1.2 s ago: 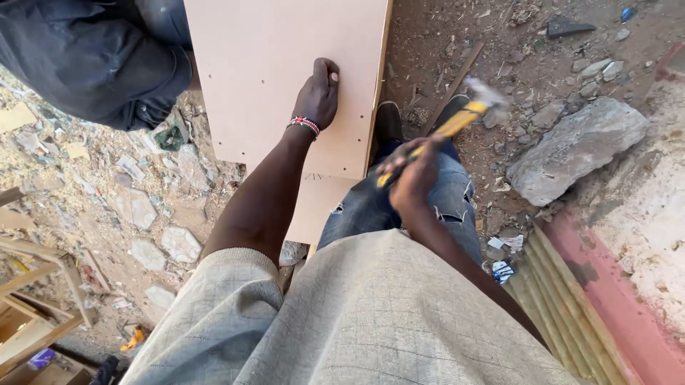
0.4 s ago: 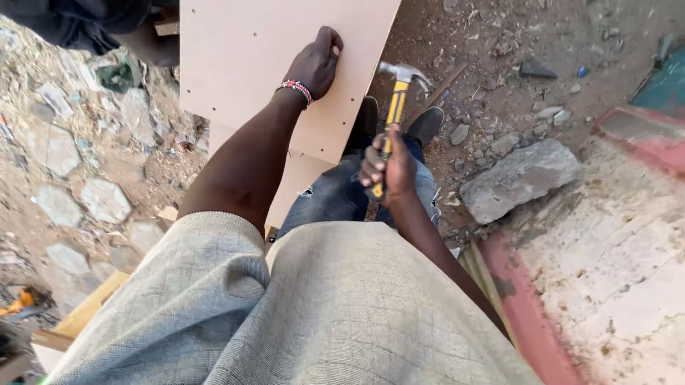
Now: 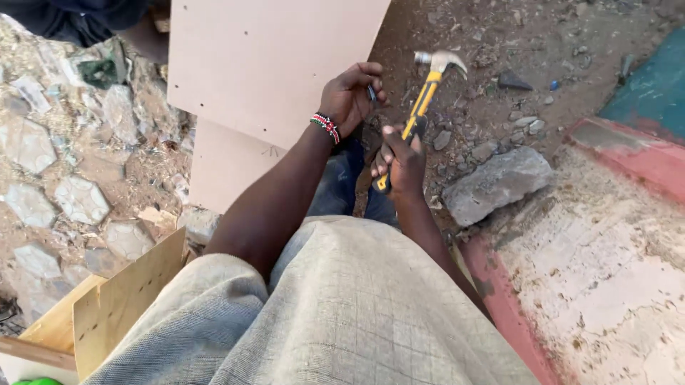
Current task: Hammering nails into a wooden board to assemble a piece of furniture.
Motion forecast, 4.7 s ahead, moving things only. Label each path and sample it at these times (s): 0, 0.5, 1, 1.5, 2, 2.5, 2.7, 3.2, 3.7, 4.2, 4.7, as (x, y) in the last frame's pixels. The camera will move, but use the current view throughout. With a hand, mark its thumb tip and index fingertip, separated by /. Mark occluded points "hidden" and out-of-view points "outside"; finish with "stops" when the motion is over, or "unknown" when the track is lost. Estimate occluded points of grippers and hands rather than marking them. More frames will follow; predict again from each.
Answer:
yellow and black claw hammer: (418, 111) (443, 68) (434, 73) (433, 90) (433, 119) (439, 141) (437, 142) (447, 76) (480, 27) (497, 43) (413, 40)
small dark nails: (371, 93) (396, 91) (397, 91) hidden hidden hidden hidden hidden hidden hidden hidden
left hand: (371, 80)/(379, 70) (404, 77)/(407, 61) (394, 79)/(400, 59) (397, 103)/(408, 91) (420, 132)/(426, 129) (413, 4)/(404, 7) outside outside outside outside outside
right hand: (386, 128)/(395, 135) (406, 87)/(410, 76) (403, 96)/(401, 105) (408, 112)/(400, 117) (425, 137)/(419, 143) (422, 155)/(413, 152) (420, 157)/(412, 153) (451, 82)/(421, 96) (487, 31)/(449, 39) (499, 49)/(457, 47) (417, 44)/(387, 65)

